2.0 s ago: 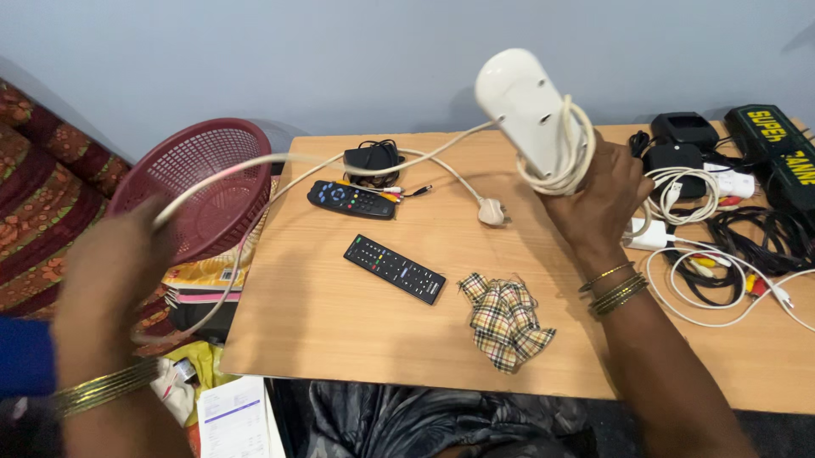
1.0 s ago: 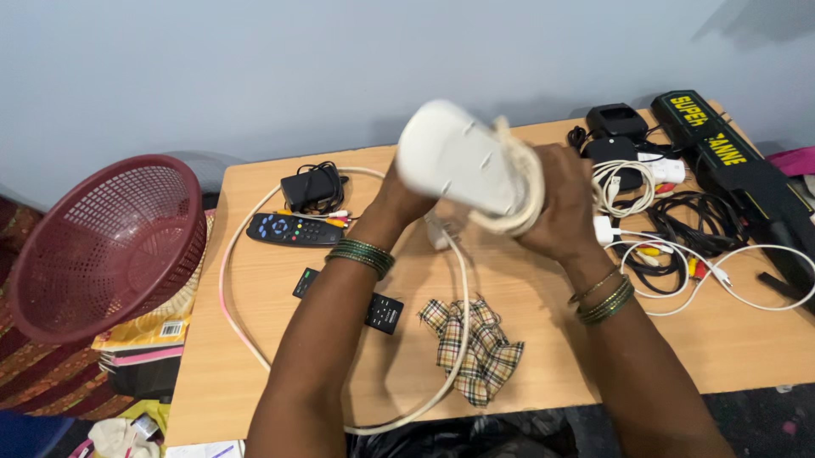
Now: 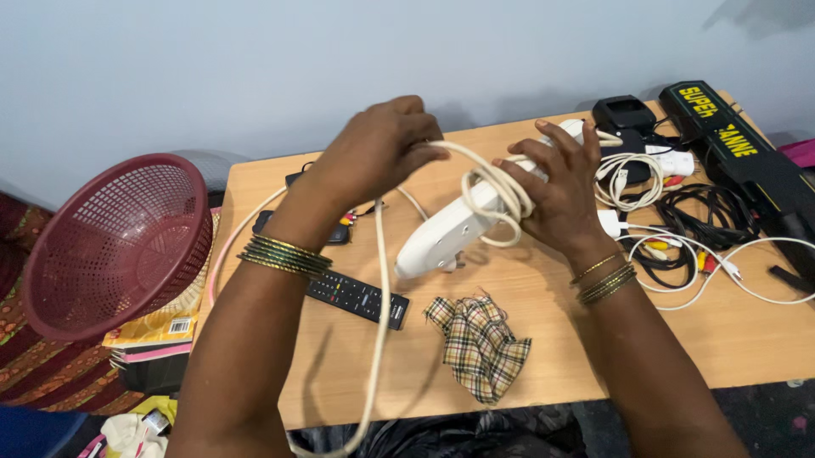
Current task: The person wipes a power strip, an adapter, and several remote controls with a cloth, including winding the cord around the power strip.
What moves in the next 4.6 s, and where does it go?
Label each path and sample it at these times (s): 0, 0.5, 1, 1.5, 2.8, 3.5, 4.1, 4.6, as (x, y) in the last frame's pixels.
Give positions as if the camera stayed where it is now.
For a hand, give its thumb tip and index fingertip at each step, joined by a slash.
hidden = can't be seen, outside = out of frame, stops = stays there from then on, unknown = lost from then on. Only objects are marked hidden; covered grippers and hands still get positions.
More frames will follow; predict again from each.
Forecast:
white power strip with cord: (490, 204) (517, 145) (494, 197) (508, 134) (462, 216) (469, 224) (466, 218) (444, 250)
left hand: (443, 154)/(429, 147) (447, 246)/(434, 166) (489, 191)/(471, 172) (475, 202)/(463, 158) (453, 192)/(440, 182) (460, 202)/(444, 191) (440, 192)/(420, 185) (440, 174)/(418, 160)
right hand: (487, 207)/(495, 169) (503, 176)/(548, 128) (512, 183)/(491, 165) (483, 203)/(526, 140) (484, 232)/(479, 175) (491, 258)/(482, 185) (508, 253)/(493, 172) (497, 215)/(476, 187)

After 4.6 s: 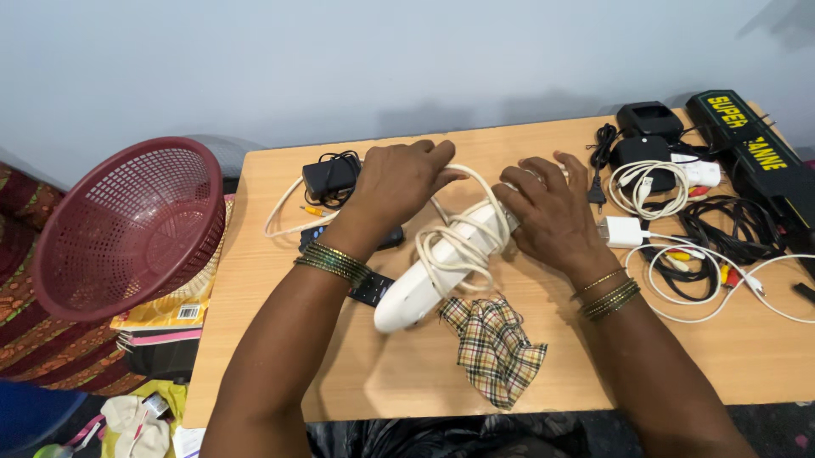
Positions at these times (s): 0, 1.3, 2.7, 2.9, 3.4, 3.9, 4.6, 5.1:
white power strip with cord: (461, 251) (571, 93) (538, 129) (514, 147) (558, 133) (523, 214) (531, 140) (492, 172)
left hand: (462, 174)/(440, 159) (384, 119)/(386, 109) (455, 208)/(460, 192) (477, 210)/(479, 197) (524, 188)/(536, 182) (519, 153)/(546, 140) (470, 225)/(471, 212) (473, 228)/(479, 202)
right hand: (517, 217)/(497, 189) (539, 167)/(579, 128) (576, 155)/(616, 116) (589, 165)/(592, 133) (640, 145)/(641, 124) (554, 186)/(562, 147) (561, 163)/(600, 123) (554, 178)/(552, 143)

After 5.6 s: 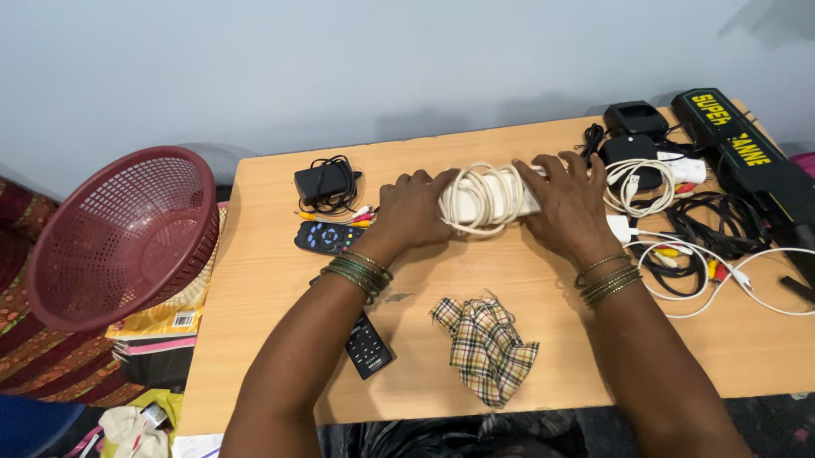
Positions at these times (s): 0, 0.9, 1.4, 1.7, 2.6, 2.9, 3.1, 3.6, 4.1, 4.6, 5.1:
white power strip with cord: (481, 198) (459, 142) (460, 133) (444, 131) (451, 137) (453, 139) (445, 138) (436, 142) (423, 144) (415, 148) (415, 148)
left hand: (464, 239)/(456, 170) (419, 182)/(423, 128) (400, 153)/(414, 129) (398, 174)/(410, 144) (428, 189)/(425, 122) (430, 193)/(429, 129) (423, 195)/(417, 131) (378, 188)/(392, 136) (367, 200)/(369, 152) (437, 215)/(453, 165) (497, 266)/(512, 236)
right hand: (523, 221)/(517, 164) (512, 205)/(513, 171) (507, 208)/(512, 175) (505, 209)/(510, 179) (499, 215)/(504, 186) (500, 216)/(507, 186) (515, 213)/(526, 184) (529, 220)/(543, 199) (523, 225)/(537, 205) (573, 191)/(594, 178) (610, 172)/(651, 159)

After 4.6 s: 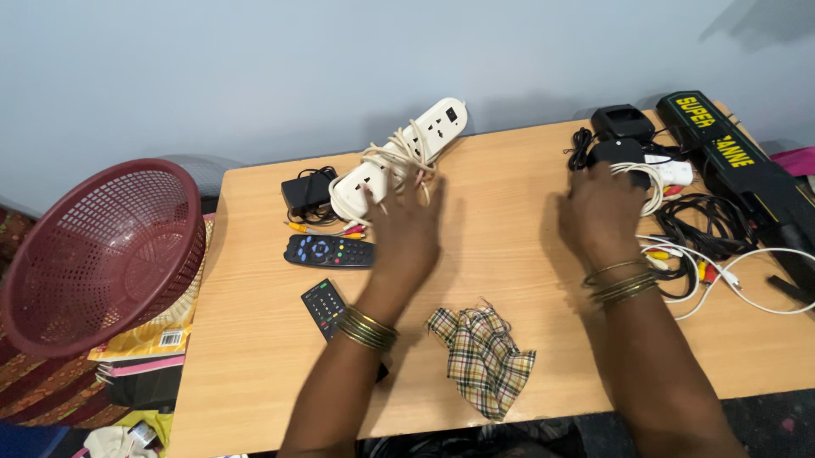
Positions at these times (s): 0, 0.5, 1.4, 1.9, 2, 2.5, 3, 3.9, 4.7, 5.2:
black charging dock with cord: (618, 155) (619, 158) (562, 164) (517, 182) (503, 188) (467, 201) (446, 215) (436, 228) (442, 240) (446, 243)
plaid cloth: (483, 358) (483, 358) (483, 358) (483, 358) (483, 358) (483, 358) (483, 358) (491, 271) (459, 227) (472, 222)
rectangular black remote: (337, 321) (337, 321) (331, 331) (300, 277) (298, 274) (313, 279) stops
coiled white USB cable: (641, 186) (616, 178) (601, 194) (592, 203) (585, 201) (561, 202) stops
left hand: (424, 228)/(438, 177) (486, 277)/(500, 246) (407, 400)/(399, 351) (383, 286)/(359, 241) (382, 269)/(354, 228) (462, 216)/(464, 217) (413, 211)/(428, 191) (407, 214)/(418, 190) (408, 215)/(444, 207) (416, 217)/(454, 206)
right hand: (559, 199)/(578, 185) (593, 178)/(633, 164) (542, 180)/(584, 152) (502, 204)/(531, 167) (491, 213)/(515, 173) (462, 225)/(487, 191) (445, 264)/(466, 212) (514, 275)/(479, 253) (469, 240)/(444, 203) (478, 241)/(459, 197)

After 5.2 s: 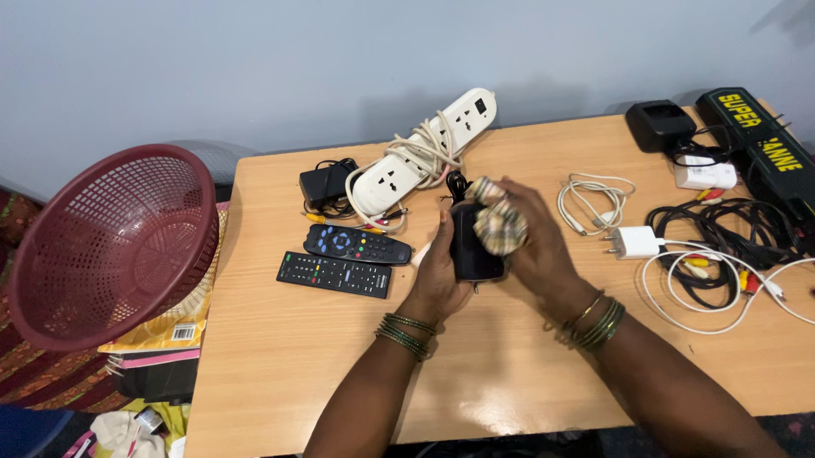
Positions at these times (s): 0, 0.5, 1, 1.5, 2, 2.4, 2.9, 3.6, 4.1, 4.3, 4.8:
black charging dock with cord: (475, 243) (467, 238) (466, 226) (493, 246) (496, 264) (461, 247) (473, 267) (486, 271) (461, 242) stops
plaid cloth: (499, 221) (482, 256) (481, 270) (526, 208) (512, 233) (490, 256) (493, 242) (507, 248) (473, 287) (475, 283) (489, 275)
left hand: (442, 214)/(481, 204) (433, 223)/(492, 213) (445, 222)/(488, 213) (455, 223)/(488, 215) (472, 227)/(485, 220) (440, 224)/(481, 217) (443, 218)/(493, 211) (453, 217)/(508, 235) (414, 207)/(480, 203) (413, 207)/(479, 199) (413, 208)/(469, 198)
right hand: (507, 242)/(489, 196) (489, 268)/(471, 236) (469, 269)/(463, 246) (520, 212)/(505, 195) (498, 235)/(500, 206) (471, 281)/(488, 221) (505, 245)/(493, 209) (503, 241)/(489, 229) (468, 293)/(457, 262) (471, 288)/(462, 252) (489, 278)/(476, 251)

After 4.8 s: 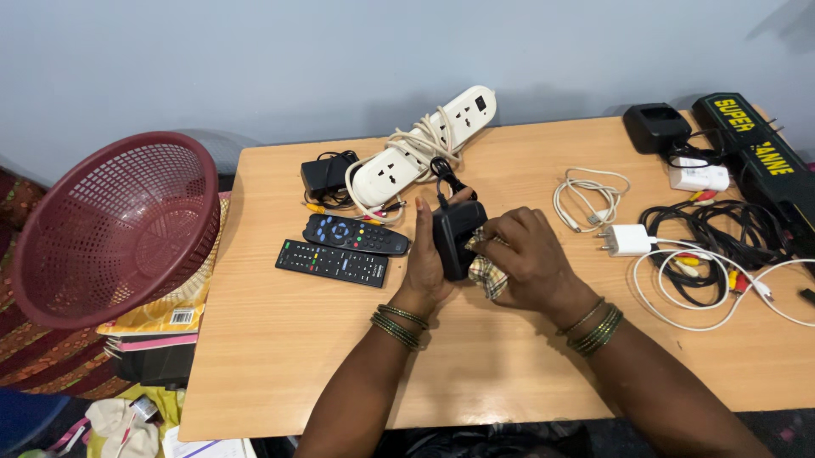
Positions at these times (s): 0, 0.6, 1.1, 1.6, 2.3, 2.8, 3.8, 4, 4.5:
black charging dock with cord: (458, 237) (443, 232) (484, 260) (485, 283) (480, 273) (496, 257) (486, 252) (482, 250) (479, 245)
plaid cloth: (488, 268) (505, 256) (545, 221) (517, 233) (509, 234) (562, 227) (545, 247) (561, 221) (535, 220)
left hand: (414, 201)/(470, 192) (391, 197)/(456, 198) (462, 210)/(494, 210) (491, 237)/(508, 226) (481, 224)/(493, 229) (531, 291)/(505, 218) (518, 280)/(498, 226) (512, 277)/(498, 231) (508, 255)/(491, 229)
right hand: (488, 271)/(476, 244) (486, 265)/(489, 243) (521, 223)/(526, 208) (493, 243)/(490, 228) (500, 242)/(506, 216) (544, 223)/(542, 208) (529, 252)/(520, 231) (535, 216)/(544, 199) (526, 224)/(526, 206)

